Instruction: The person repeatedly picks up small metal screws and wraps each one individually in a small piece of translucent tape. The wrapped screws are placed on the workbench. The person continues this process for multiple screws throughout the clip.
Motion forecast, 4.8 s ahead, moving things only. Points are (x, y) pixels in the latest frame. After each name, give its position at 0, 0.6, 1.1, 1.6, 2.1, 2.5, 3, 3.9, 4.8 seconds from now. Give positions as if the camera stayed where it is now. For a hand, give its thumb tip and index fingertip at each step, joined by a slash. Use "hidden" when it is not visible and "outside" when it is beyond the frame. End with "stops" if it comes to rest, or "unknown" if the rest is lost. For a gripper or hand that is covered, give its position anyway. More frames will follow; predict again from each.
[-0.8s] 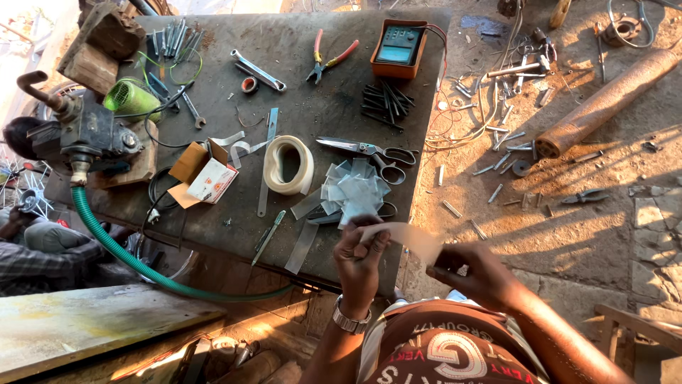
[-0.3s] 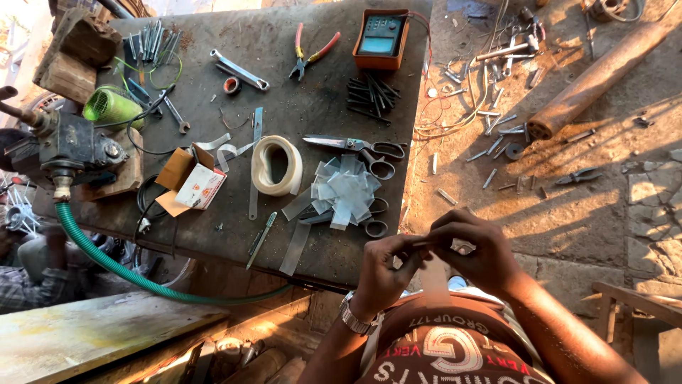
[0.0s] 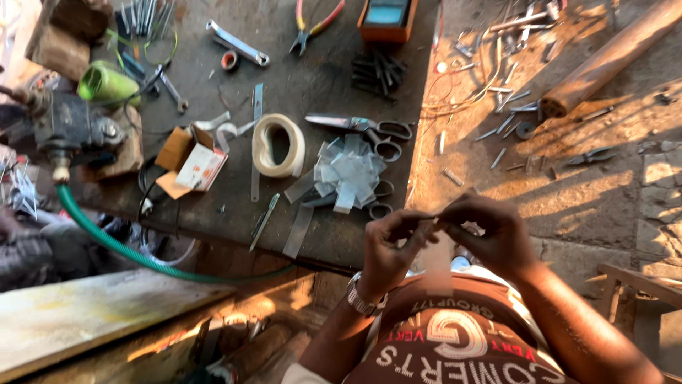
left hand: (429, 229)/(432, 218) (433, 221)/(437, 214) (436, 227)/(437, 219) (439, 229)/(438, 219) (437, 227)/(438, 218) (435, 224)/(439, 219) (437, 224)/(439, 218) (439, 223)/(440, 219) (436, 217)/(439, 213)
right hand: (447, 232)/(442, 221) (452, 222)/(449, 214) (450, 229)/(446, 219) (450, 226)/(449, 221) (449, 228)/(448, 220) (448, 226)/(448, 223) (448, 226)/(448, 226) (455, 224)/(456, 224) (456, 216)/(452, 220)

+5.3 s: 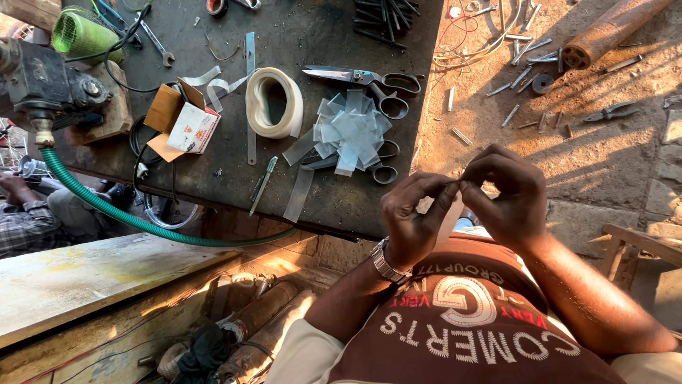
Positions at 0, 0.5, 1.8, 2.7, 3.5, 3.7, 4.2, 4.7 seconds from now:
translucent tape strip: (450, 217) (434, 223) (465, 209) (472, 214) hidden hidden hidden (394, 194)
left hand: (452, 188)/(451, 182) (428, 183)/(432, 181) (452, 193)/(450, 177) (416, 176)/(415, 175) (449, 200)/(446, 190) (431, 192)/(428, 193) (427, 212)/(415, 201) (342, 205)/(353, 201)
right hand: (463, 183)/(462, 180) (490, 168)/(491, 165) (465, 182)/(467, 179) (468, 198)/(475, 193) (462, 190)/(464, 180) (497, 152)/(496, 145) (442, 201)/(436, 193) (423, 165)/(421, 164)

